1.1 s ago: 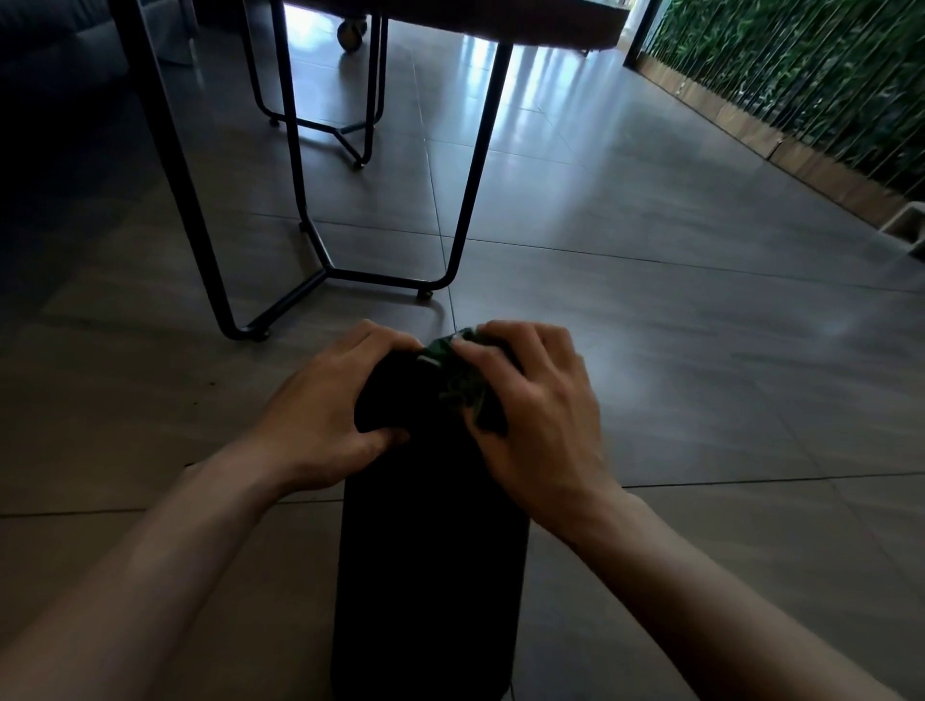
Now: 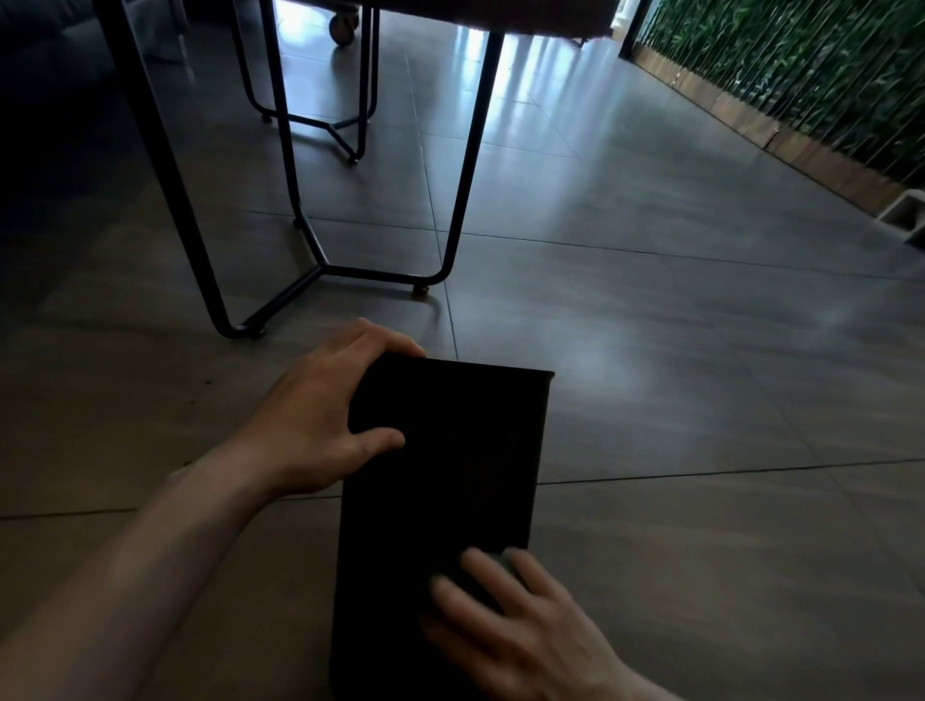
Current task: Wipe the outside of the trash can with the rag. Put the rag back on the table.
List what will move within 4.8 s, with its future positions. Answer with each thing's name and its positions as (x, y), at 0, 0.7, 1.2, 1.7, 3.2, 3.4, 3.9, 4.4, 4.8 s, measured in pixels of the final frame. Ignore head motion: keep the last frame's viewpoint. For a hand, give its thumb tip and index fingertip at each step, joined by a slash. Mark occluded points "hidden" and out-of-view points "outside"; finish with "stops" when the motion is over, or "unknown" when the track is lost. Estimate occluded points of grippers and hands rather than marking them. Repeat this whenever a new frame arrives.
black trash can: (434, 528) (432, 529) (438, 529) (402, 526) (415, 441) (406, 440) (391, 431) stops
green rag: hidden (511, 394) (590, 503) (573, 430) hidden hidden (478, 441) (473, 379) (502, 366)
left hand: (401, 439)/(420, 354) (401, 442)/(421, 357) (403, 445)/(423, 360) (339, 461)/(365, 380) (330, 521)/(357, 363) (315, 518)/(349, 359) (455, 510)/(449, 330) (480, 444)/(454, 372) (492, 393)/(475, 362)
right hand: (448, 615)/(427, 612) (514, 416)/(511, 369) (562, 496)/(610, 487) (543, 418)/(520, 377) (465, 479)/(466, 458) (430, 474)/(440, 450) (485, 350)/(463, 384) (451, 425)/(463, 352) (526, 379)/(539, 348)

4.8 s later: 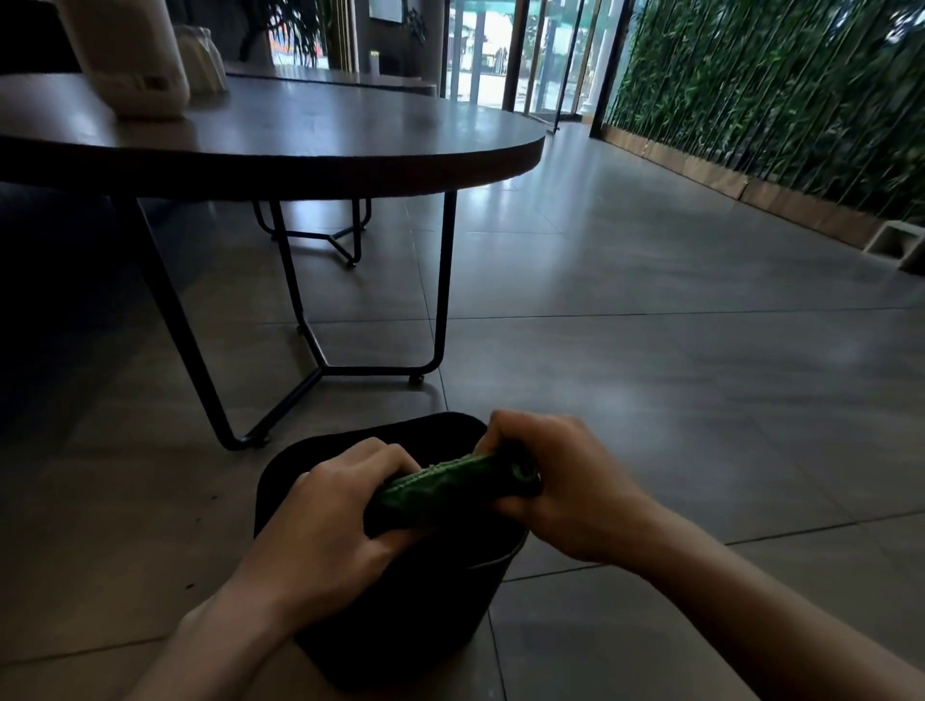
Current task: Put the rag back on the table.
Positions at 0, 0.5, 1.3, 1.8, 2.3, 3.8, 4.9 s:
green rag: (451, 491) (479, 352) outside hidden hidden outside (425, 70)
left hand: (440, 523)/(426, 491) (439, 354)/(449, 315) outside unknown
right hand: (479, 499)/(485, 470) (523, 330)/(538, 322) outside unknown

